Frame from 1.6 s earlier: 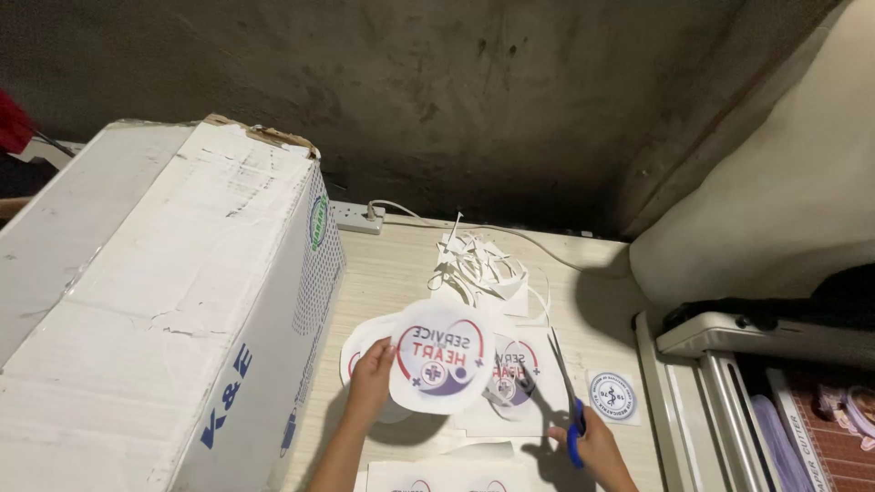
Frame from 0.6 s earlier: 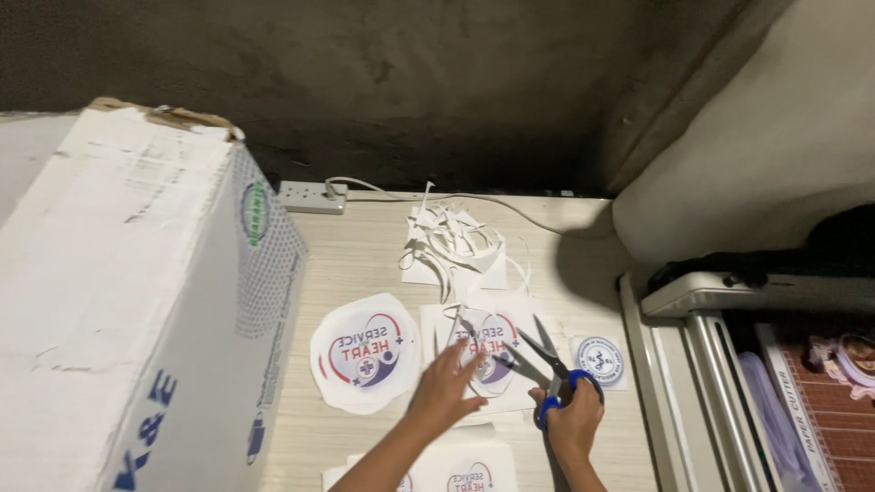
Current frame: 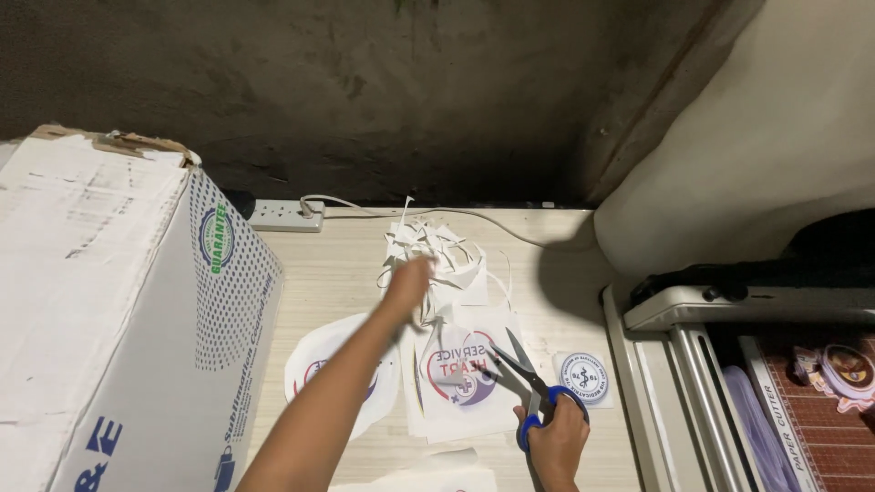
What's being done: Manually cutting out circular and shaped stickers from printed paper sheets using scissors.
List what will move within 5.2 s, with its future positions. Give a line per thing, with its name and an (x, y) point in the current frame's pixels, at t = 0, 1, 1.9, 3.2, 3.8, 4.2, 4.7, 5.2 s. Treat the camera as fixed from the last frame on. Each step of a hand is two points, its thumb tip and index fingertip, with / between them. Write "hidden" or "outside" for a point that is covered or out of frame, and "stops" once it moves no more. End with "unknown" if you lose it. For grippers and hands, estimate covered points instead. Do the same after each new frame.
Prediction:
blue-handled scissors: (539, 387) (540, 386) (543, 387) (515, 398) (515, 399) (517, 397) (512, 398) (512, 405)
Service Heart printed sheet: (462, 372) (462, 372) (462, 372) (462, 372) (462, 372) (462, 372) (462, 372) (469, 397)
pile of white paper scraps: (440, 260) (440, 260) (436, 264) (427, 252) (433, 251) (467, 263) (453, 280) (453, 280)
white paper offcut strip: (433, 303) (429, 300) (412, 284) hidden hidden hidden hidden hidden
left hand: (423, 270)/(439, 265) (449, 322)/(448, 325) (418, 312)/(404, 288) (454, 323)/(463, 309) (447, 304)/(417, 263) (479, 318)/(452, 280) (435, 358)/(420, 334) (428, 405)/(413, 383)
right hand: (515, 408)/(557, 396) (518, 409)/(559, 398) (518, 407)/(556, 398) (509, 414)/(536, 396) (507, 418)/(534, 398) stops

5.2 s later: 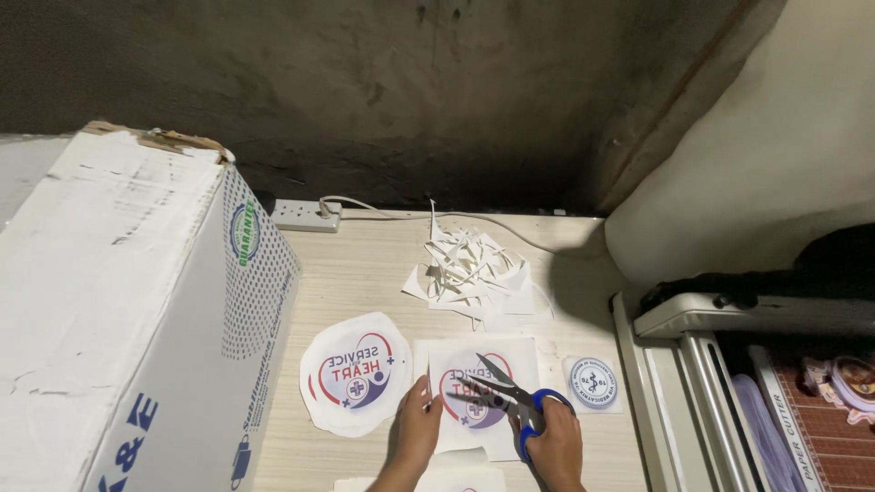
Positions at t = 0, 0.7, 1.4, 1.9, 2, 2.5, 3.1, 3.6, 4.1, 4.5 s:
blue-handled scissors: (520, 400) (527, 408) (524, 435) (494, 431) (496, 429) (496, 430) (501, 426) (505, 424) (508, 427) (517, 425)
Service Heart printed sheet: (477, 392) (450, 397) (395, 354) (404, 366) (405, 363) (397, 357) (414, 373) (413, 373) (416, 374) (430, 388)
left hand: (438, 398)/(424, 377) (419, 408)/(417, 409) (362, 375)/(373, 373) (372, 384)/(383, 382) (373, 384)/(384, 382) (362, 377)/(373, 369) (372, 384)/(379, 379) (370, 381)/(379, 373) (372, 379)/(378, 375) (385, 386)/(390, 381)
right hand: (519, 418)/(543, 401) (508, 430)/(540, 422) (506, 469)/(505, 437) (493, 472)/(480, 441) (487, 467)/(480, 457) (473, 468)/(485, 464) (492, 468)/(482, 448) (491, 463)/(491, 454) (492, 468)/(494, 454) (511, 461)/(495, 443)

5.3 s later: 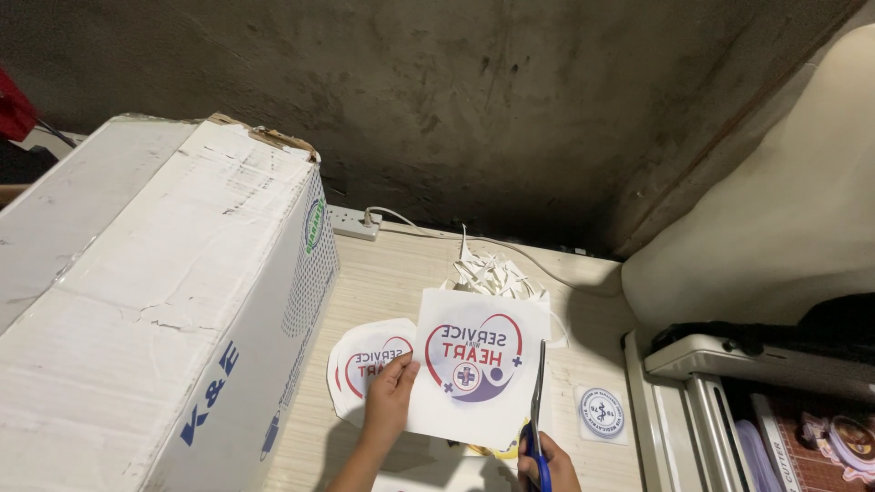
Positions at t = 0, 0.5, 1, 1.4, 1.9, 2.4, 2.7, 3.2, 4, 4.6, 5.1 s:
blue-handled scissors: (533, 424) (545, 420) (547, 418) (552, 422) (556, 413) (570, 414) (571, 417) (562, 407) (555, 405) (547, 417) (549, 409)
Service Heart printed sheet: (476, 364) (486, 377) (481, 377) (475, 377) (476, 384) (471, 374) (467, 376) (486, 339) (474, 333) (467, 336) (486, 357)
left hand: (417, 365)/(421, 357) (424, 370)/(428, 363) (419, 367)/(423, 358) (416, 366)/(422, 357) (419, 370)/(423, 360) (414, 350)/(420, 343) (411, 344)/(421, 338) (440, 375)/(468, 374) (430, 365)/(437, 370) (416, 355)/(426, 355) (429, 365)/(438, 371)
right hand: (517, 456)/(521, 451) (544, 453)/(521, 437) (542, 446)/(534, 443) (540, 452)/(544, 453) (563, 453)/(546, 443) (576, 452)/(572, 446) (580, 459)/(577, 453) (571, 445)/(562, 442) (562, 439)/(546, 436) (538, 447)/(540, 444) (559, 441)/(535, 434)

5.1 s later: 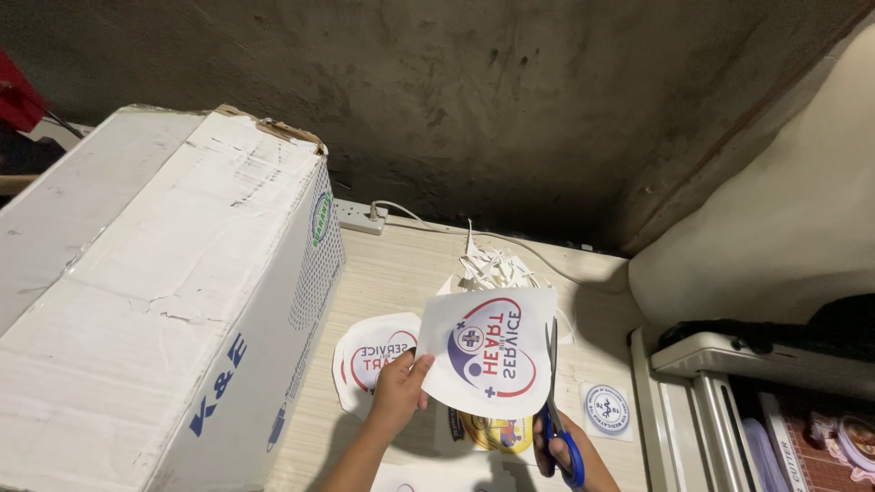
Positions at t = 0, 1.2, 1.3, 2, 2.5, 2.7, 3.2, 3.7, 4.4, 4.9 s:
blue-handled scissors: (551, 403) (557, 407) (560, 408) (553, 403) (559, 404) (561, 404) (566, 415) (568, 423) (574, 413) (573, 408)
Service Heart printed sheet: (488, 350) (497, 365) (500, 367) (484, 360) (479, 374) (474, 373) (464, 372) (458, 373) (485, 349) (489, 347)
left hand: (431, 357)/(440, 363) (436, 365)/(444, 366) (441, 369)/(448, 370) (426, 355)/(432, 349) (424, 356)/(431, 361) (420, 353)/(427, 360) (410, 343)/(416, 339) (402, 331)/(411, 328) (447, 376)/(455, 373) (447, 370)/(455, 367)
right hand: (560, 434)/(536, 428) (569, 430)/(542, 435) (572, 428)/(539, 429) (552, 432)/(545, 433) (571, 440)/(548, 435) (573, 443)/(558, 441) (586, 457)/(578, 454) (584, 463)/(585, 464) (598, 454)/(575, 451) (584, 444)/(575, 445)

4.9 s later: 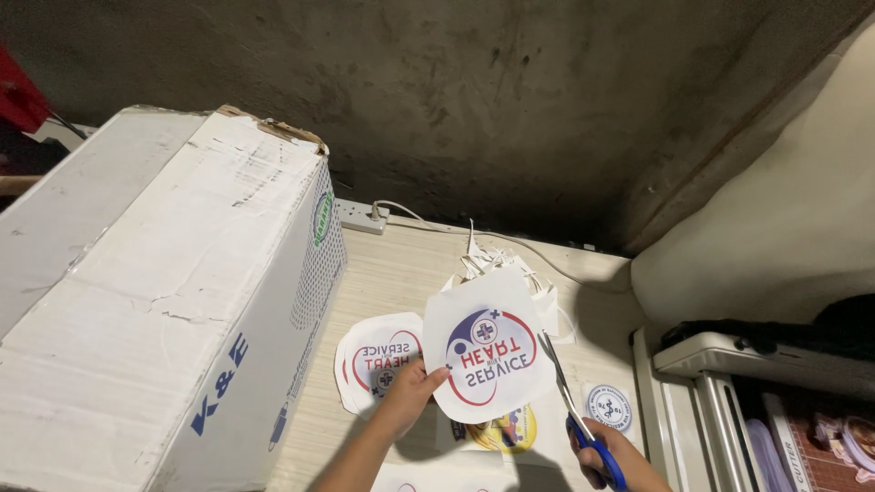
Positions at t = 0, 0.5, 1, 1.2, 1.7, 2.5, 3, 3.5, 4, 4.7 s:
blue-handled scissors: (571, 409) (569, 405) (567, 407) (567, 407) (560, 413) (558, 408) (550, 409) (544, 414) (547, 410) (542, 415)
Service Heart printed sheet: (488, 347) (491, 349) (490, 353) (490, 352) (481, 340) (490, 360) (481, 355) (481, 362) (484, 362) (468, 361)
left hand: (447, 370)/(455, 367) (449, 373)/(459, 373) (446, 371)/(456, 372) (444, 369)/(453, 369) (436, 358)/(436, 368) (443, 371)/(447, 375) (434, 366)/(442, 366) (429, 361)/(435, 366) (432, 361)/(440, 366) (418, 353)/(428, 351)
right hand: (582, 444)/(574, 446) (590, 440)/(566, 446) (593, 446)/(560, 440) (593, 446)/(557, 438) (590, 453)/(550, 438) (575, 437)/(547, 435) (562, 450)/(546, 447) (560, 446)/(536, 447) (552, 437)/(537, 442) (535, 452)/(540, 451)

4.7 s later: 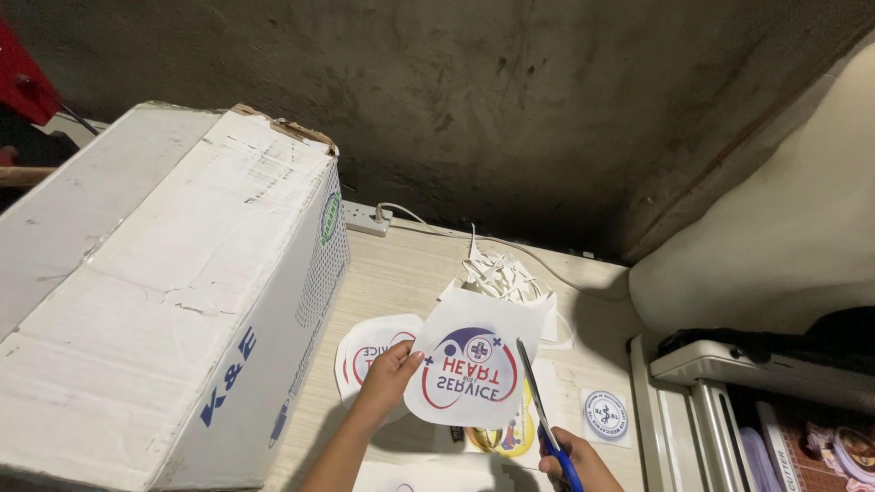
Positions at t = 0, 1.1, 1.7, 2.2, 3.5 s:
blue-handled scissors: (543, 418) (543, 417) (546, 409) (554, 404) (559, 403)
Service Heart printed sheet: (472, 362) (467, 376) (486, 349) (491, 358) (499, 368)
left hand: (422, 353)/(432, 352) (421, 341)/(429, 334) (456, 380)/(466, 372) stops
right hand: (536, 455)/(541, 454) (545, 448)/(542, 451) (551, 449)/(540, 444) (560, 435)/(546, 439) (565, 437)/(544, 434)

